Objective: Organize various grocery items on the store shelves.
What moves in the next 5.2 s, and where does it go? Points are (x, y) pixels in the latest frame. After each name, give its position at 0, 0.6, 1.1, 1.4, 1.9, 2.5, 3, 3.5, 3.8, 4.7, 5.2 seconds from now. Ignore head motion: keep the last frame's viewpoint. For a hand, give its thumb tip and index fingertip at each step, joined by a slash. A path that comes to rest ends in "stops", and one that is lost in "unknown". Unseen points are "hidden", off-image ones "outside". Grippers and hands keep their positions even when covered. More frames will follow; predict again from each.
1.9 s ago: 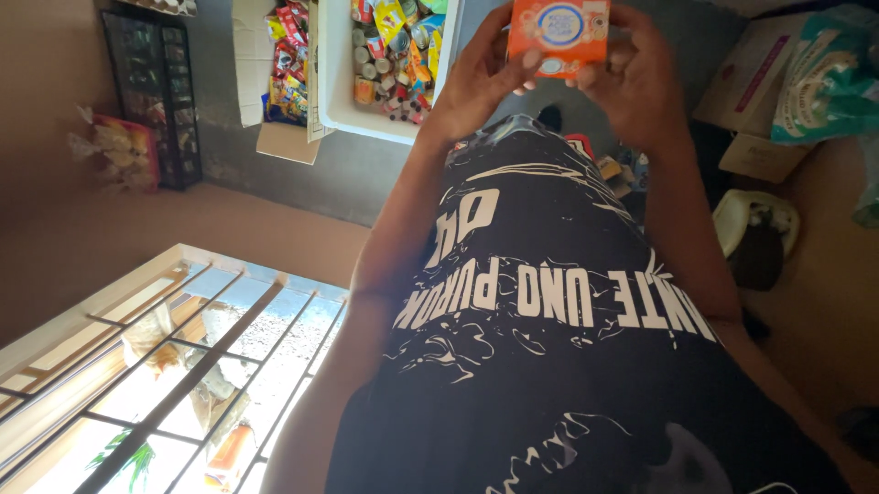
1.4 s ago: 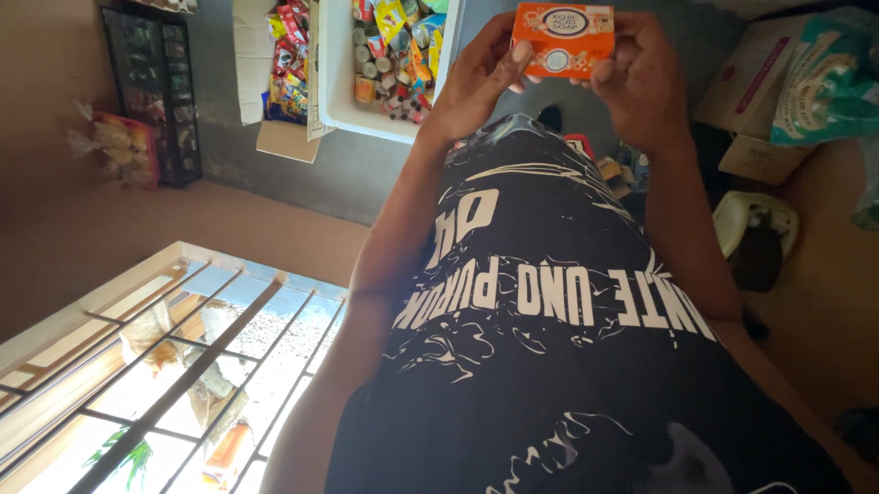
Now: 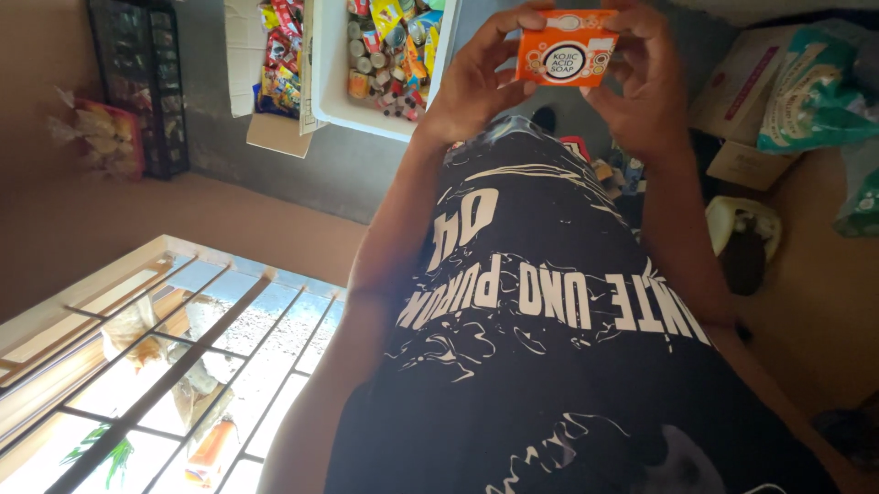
orange kojic acid soap box: (566, 49) (562, 50) (542, 49) (540, 51) (532, 58) (547, 60) (557, 58) (555, 47) (557, 46) (549, 49) (546, 45)
left hand: (535, 93)/(538, 31) (516, 96)/(531, 9) (512, 50)/(515, 12) (489, 30)/(512, 34) (487, 32)/(515, 18) (504, 39)/(525, 57) (520, 49)/(527, 19) (512, 57)/(524, 13) (510, 58)/(518, 8) (515, 74)/(514, 21) (531, 98)/(515, 38)
right hand: (580, 90)/(610, 37) (571, 93)/(611, 24) (562, 101)/(574, 40) (559, 79)/(589, 11) (542, 108)/(572, 41) (548, 106)/(575, 42) (584, 67)/(593, 35) (586, 84)/(600, 8) (584, 82)/(596, 9) (563, 90)/(587, 24) (571, 81)/(598, 13)

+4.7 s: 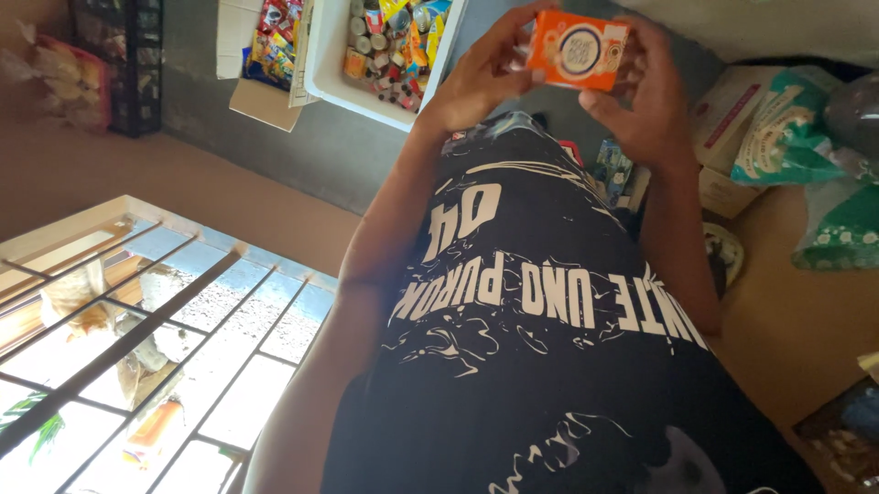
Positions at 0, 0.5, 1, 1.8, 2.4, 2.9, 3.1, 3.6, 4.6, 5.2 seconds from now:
orange kojic acid soap box: (578, 51) (578, 46) (598, 39) (592, 76) (600, 41) (590, 32) (590, 6) hidden hidden hidden
left hand: (542, 71)/(547, 17) (552, 99)/(547, 34) (549, 63)/(550, 50) (556, 51)/(565, 12) (557, 78)/(562, 7) (556, 63)/outside (552, 41)/outside unknown
right hand: (586, 96)/(619, 32) (596, 87)/(635, 22) (634, 66)/(620, 19) (592, 106)/(620, 70) (640, 73)/(661, 17) (624, 73)/outside (604, 57)/outside unknown

